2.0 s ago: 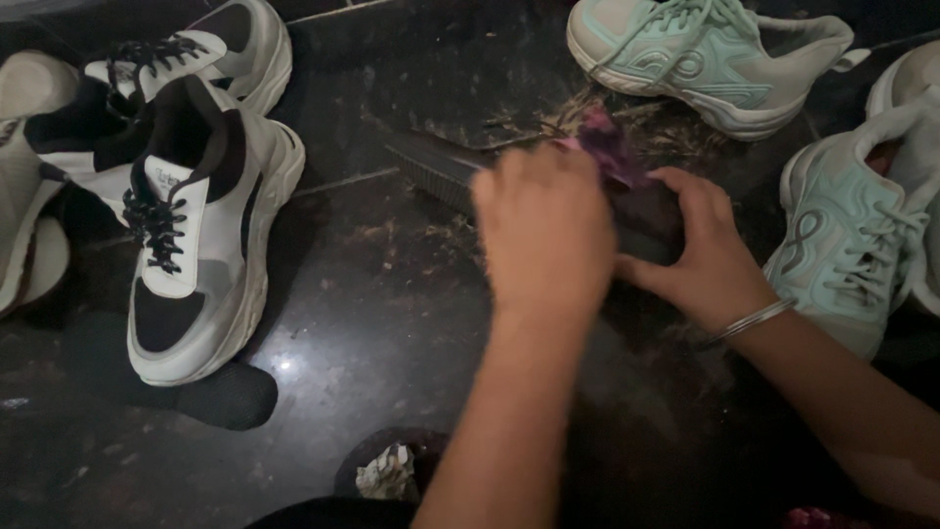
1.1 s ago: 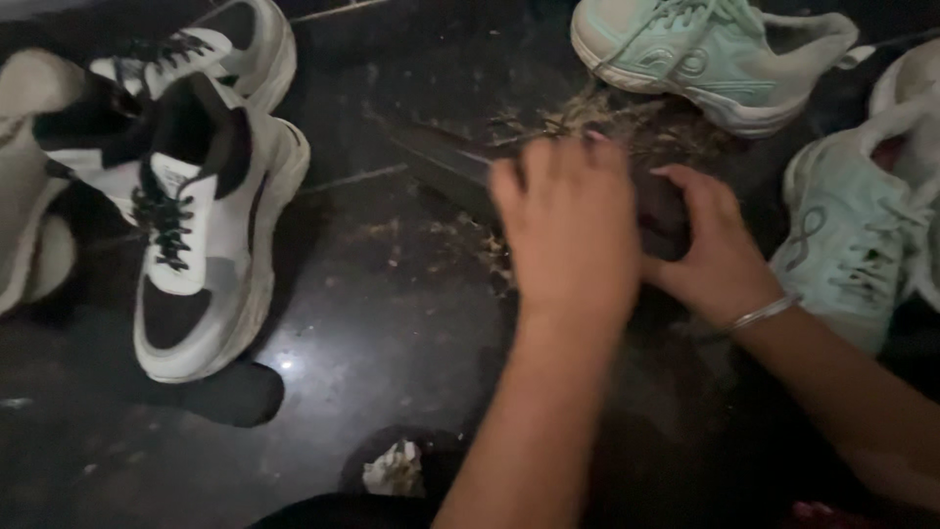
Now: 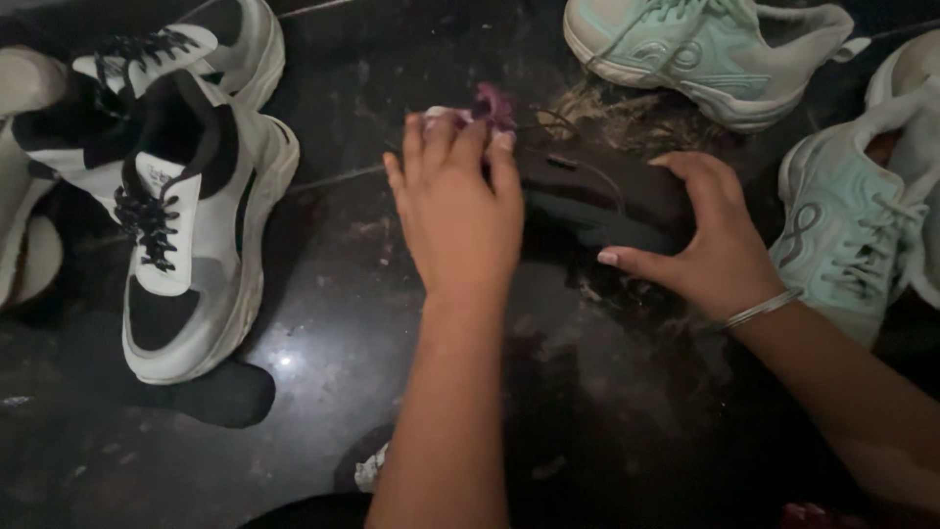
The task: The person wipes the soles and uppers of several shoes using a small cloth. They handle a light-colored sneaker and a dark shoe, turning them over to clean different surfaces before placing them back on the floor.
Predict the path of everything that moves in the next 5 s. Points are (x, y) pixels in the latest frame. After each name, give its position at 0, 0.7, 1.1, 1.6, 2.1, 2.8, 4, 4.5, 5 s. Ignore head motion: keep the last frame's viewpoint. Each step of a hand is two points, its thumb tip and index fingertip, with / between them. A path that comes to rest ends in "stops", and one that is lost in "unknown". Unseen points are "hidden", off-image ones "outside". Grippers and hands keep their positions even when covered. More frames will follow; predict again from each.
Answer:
small pink and white cloth: (477, 115) (571, 140) (461, 134) (614, 156) (473, 126) (423, 125) (527, 132) (574, 129) (547, 138)
left hand: (497, 144)/(480, 128) (588, 192)/(578, 162) (467, 168)/(452, 162) (608, 212)/(601, 188) (489, 155)/(468, 144) (434, 162)/(428, 147) (548, 176)/(528, 153) (546, 172)/(536, 138) (533, 173)/(521, 151)
right hand: (610, 263)/(662, 161) (617, 262)/(656, 167) (595, 273)/(644, 172) (628, 264)/(657, 169) (603, 271)/(654, 170) (599, 273)/(649, 170) (607, 271)/(646, 169) (603, 261)/(657, 166) (601, 269)/(647, 167)

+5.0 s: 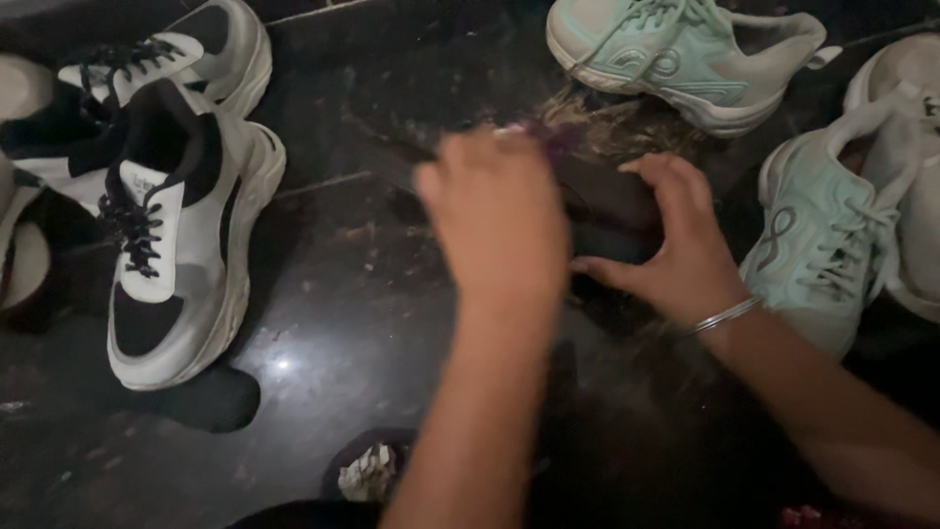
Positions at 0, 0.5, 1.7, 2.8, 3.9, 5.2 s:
dark brown leather shoe: (521, 194) (537, 201) (546, 228) (569, 238) (530, 213) (519, 184)
small pink and white cloth: (532, 140) (510, 136) (434, 161) (563, 183) (453, 139) (640, 192)
left hand: (519, 175)/(506, 153) (474, 175)/(472, 132) (434, 201)/(437, 181) (535, 245)/(548, 220) (455, 185)/(455, 149) (649, 262)/(638, 231)
right hand: (588, 270)/(633, 169) (586, 267)/(637, 169) (628, 333)/(631, 198) (658, 327)/(669, 212) (609, 294)/(625, 185) (610, 261)/(622, 179)

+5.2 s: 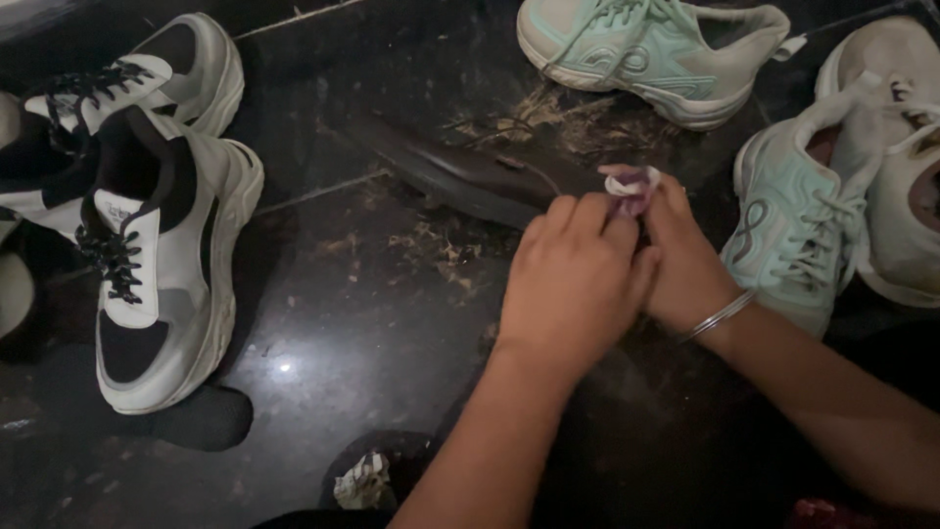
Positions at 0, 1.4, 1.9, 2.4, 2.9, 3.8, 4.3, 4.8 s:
dark brown leather shoe: (507, 184) (505, 177) (525, 197) (530, 202) (553, 205) (544, 226) (540, 235) (552, 220)
small pink and white cloth: (629, 188) (608, 200) (495, 152) (458, 200) (482, 179) (420, 217) (438, 217) (426, 188)
left hand: (640, 259)/(628, 228) (615, 246)/(623, 222) (475, 158)/(464, 147) (431, 207)/(429, 189) (487, 210)/(487, 183) (443, 201)/(426, 192) (417, 203)/(398, 204) (392, 151)/(382, 156)
right hand: (602, 258)/(611, 174) (601, 275)/(612, 168) (599, 284)/(608, 168) (605, 267)/(605, 177) (666, 190)/(672, 155) (668, 212)/(649, 171) (648, 198)/(653, 174) (682, 163)/(689, 142)

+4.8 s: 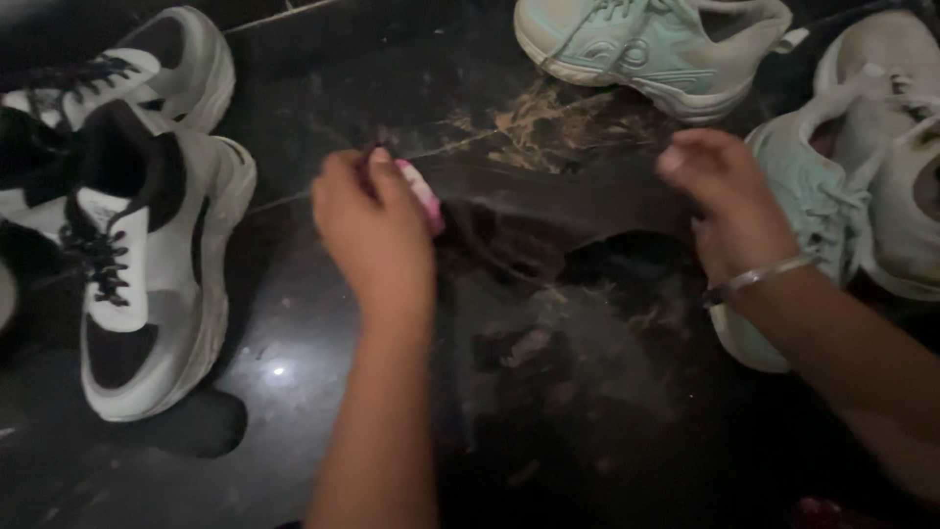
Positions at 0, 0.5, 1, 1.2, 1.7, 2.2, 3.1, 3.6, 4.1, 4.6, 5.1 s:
dark brown leather shoe: (543, 220) (504, 241) (497, 230) (492, 219) (494, 228) (481, 227) (489, 219) (497, 220) (491, 219) (492, 245) (542, 236)
small pink and white cloth: (414, 191) (354, 188) (450, 196) (534, 212) (466, 182) (485, 239) (452, 229) (506, 184) (451, 225) (528, 249) (629, 196)
left hand: (378, 153)/(368, 158) (298, 149)/(313, 165) (421, 169)/(403, 133) (520, 183)/(484, 141) (453, 164)/(428, 130) (613, 220)/(592, 160) (571, 197)/(532, 137) (509, 177)/(478, 138) (557, 205)/(529, 154) (636, 206)/(597, 136) (527, 287)/(492, 208)
right hand: (673, 162)/(680, 140) (590, 298)/(596, 177) (569, 291)/(589, 175) (575, 289)/(599, 179) (572, 297)/(597, 183) (586, 286)/(606, 180) (582, 286)/(601, 179) (577, 290)/(603, 175) (585, 289)/(601, 180) (605, 270)/(595, 195) (655, 197)/(637, 162)

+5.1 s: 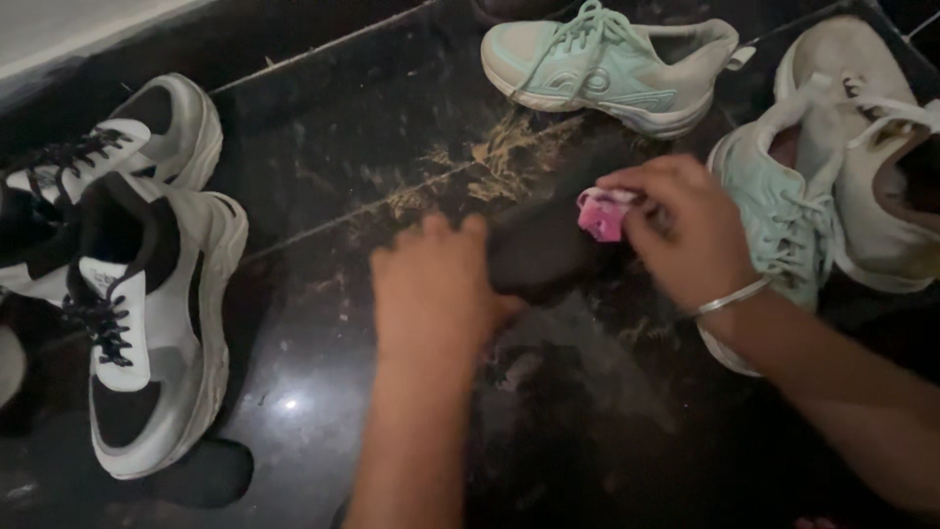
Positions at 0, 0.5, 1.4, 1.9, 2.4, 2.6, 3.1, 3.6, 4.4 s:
dark brown leather shoe: (521, 257) (552, 250) (550, 262) (556, 249) (554, 244) (555, 250) (550, 244) stops
small pink and white cloth: (604, 212) (607, 182) (617, 190) (641, 180) (586, 250) (640, 194) (594, 234) (569, 273) (592, 232)
left hand: (511, 308)/(470, 234) (551, 326)/(509, 254) (550, 318)/(511, 245) (549, 315)/(506, 243) (550, 299)/(513, 238) (552, 312)/(515, 235) (546, 311)/(511, 230) (552, 302)/(513, 224) (551, 307)/(514, 213)
right hand: (629, 211)/(608, 179) (590, 220)/(591, 199) (606, 203)/(607, 180) (614, 183)/(625, 175) (568, 260)/(580, 247) (623, 196)/(634, 184) (575, 245)/(594, 239) (555, 285)/(569, 267) (574, 245)/(587, 232)

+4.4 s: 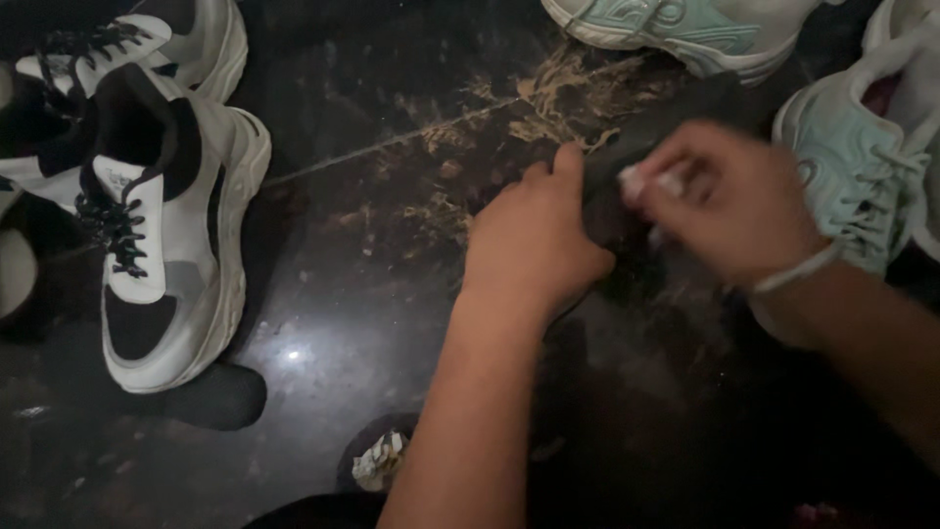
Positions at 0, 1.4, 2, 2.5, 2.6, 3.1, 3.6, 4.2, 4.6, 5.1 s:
small pink and white cloth: (652, 184) (648, 187) (625, 225) (655, 192) (628, 227) (668, 176) (710, 139) (671, 162) (628, 207) (715, 136)
left hand: (598, 261)/(568, 157) (598, 260)/(569, 153) (601, 242)/(568, 158) (595, 252)/(563, 156) (599, 239)/(567, 153) (600, 255)/(567, 147) (597, 265)/(564, 152) (592, 262)/(566, 158) (601, 250)/(568, 165) (594, 264)/(565, 155)
right hand: (631, 195)/(644, 184) (635, 200)/(635, 186) (603, 238)/(602, 217) (634, 206)/(633, 193) (600, 234)/(603, 213) (639, 190)/(648, 168) (687, 136)/(693, 116) (659, 171)/(652, 150) (618, 215)/(611, 199) (692, 141)/(710, 108)

